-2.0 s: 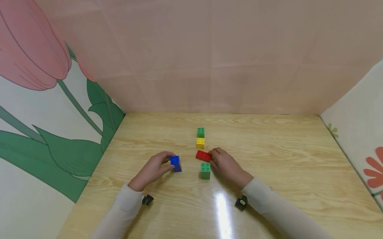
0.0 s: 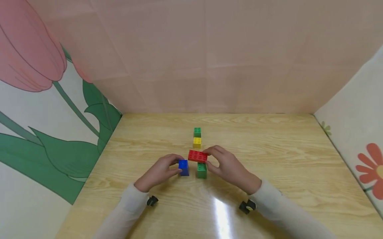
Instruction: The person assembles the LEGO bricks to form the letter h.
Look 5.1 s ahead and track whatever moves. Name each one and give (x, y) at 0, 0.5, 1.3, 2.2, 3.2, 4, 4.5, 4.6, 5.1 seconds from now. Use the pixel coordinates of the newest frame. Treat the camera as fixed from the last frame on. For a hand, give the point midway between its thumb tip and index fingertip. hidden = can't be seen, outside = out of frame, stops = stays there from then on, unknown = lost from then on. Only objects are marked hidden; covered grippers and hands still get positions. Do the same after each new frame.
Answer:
blue LEGO brick: (184, 167) (186, 170) (189, 173) (189, 173) hidden (189, 173) stops
long red LEGO brick: (197, 157) (195, 160) (193, 163) stops
right hand: (211, 159) (208, 162) (206, 164) stops

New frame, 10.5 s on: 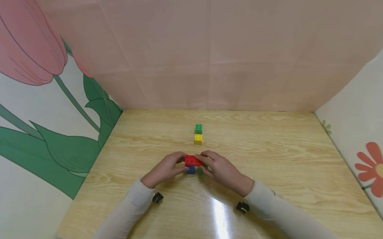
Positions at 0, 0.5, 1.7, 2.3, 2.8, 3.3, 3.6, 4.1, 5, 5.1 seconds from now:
right hand: (205, 163) (205, 163) (204, 162) (204, 162) (205, 162) (204, 161) (207, 151) (211, 138) (208, 139) (208, 138)

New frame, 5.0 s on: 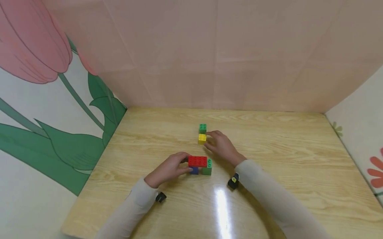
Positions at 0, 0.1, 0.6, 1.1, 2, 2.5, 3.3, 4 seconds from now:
yellow LEGO brick: (202, 139) (202, 139) (202, 139) (203, 141) (197, 146) (192, 155) stops
right hand: (212, 139) (212, 139) (212, 139) (213, 141) (207, 146) (203, 155) stops

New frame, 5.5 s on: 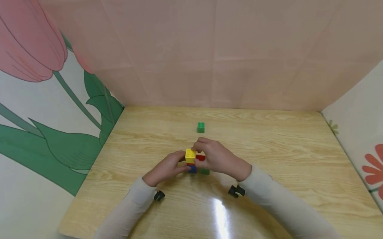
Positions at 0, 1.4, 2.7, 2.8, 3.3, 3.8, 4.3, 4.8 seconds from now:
right hand: (200, 158) (201, 158) (212, 126) (212, 125) (211, 126) (210, 127) (209, 127) (207, 130)

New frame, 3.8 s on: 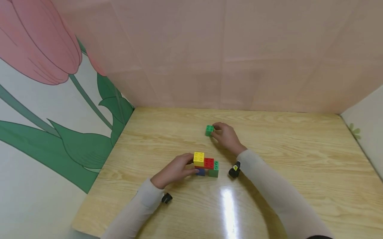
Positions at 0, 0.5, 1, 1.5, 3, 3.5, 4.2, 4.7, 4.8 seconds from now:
small green LEGO brick: (209, 131) (207, 129) (205, 133) (202, 142) (198, 153) stops
right hand: (219, 129) (217, 128) (215, 132) (213, 143) (207, 154) stops

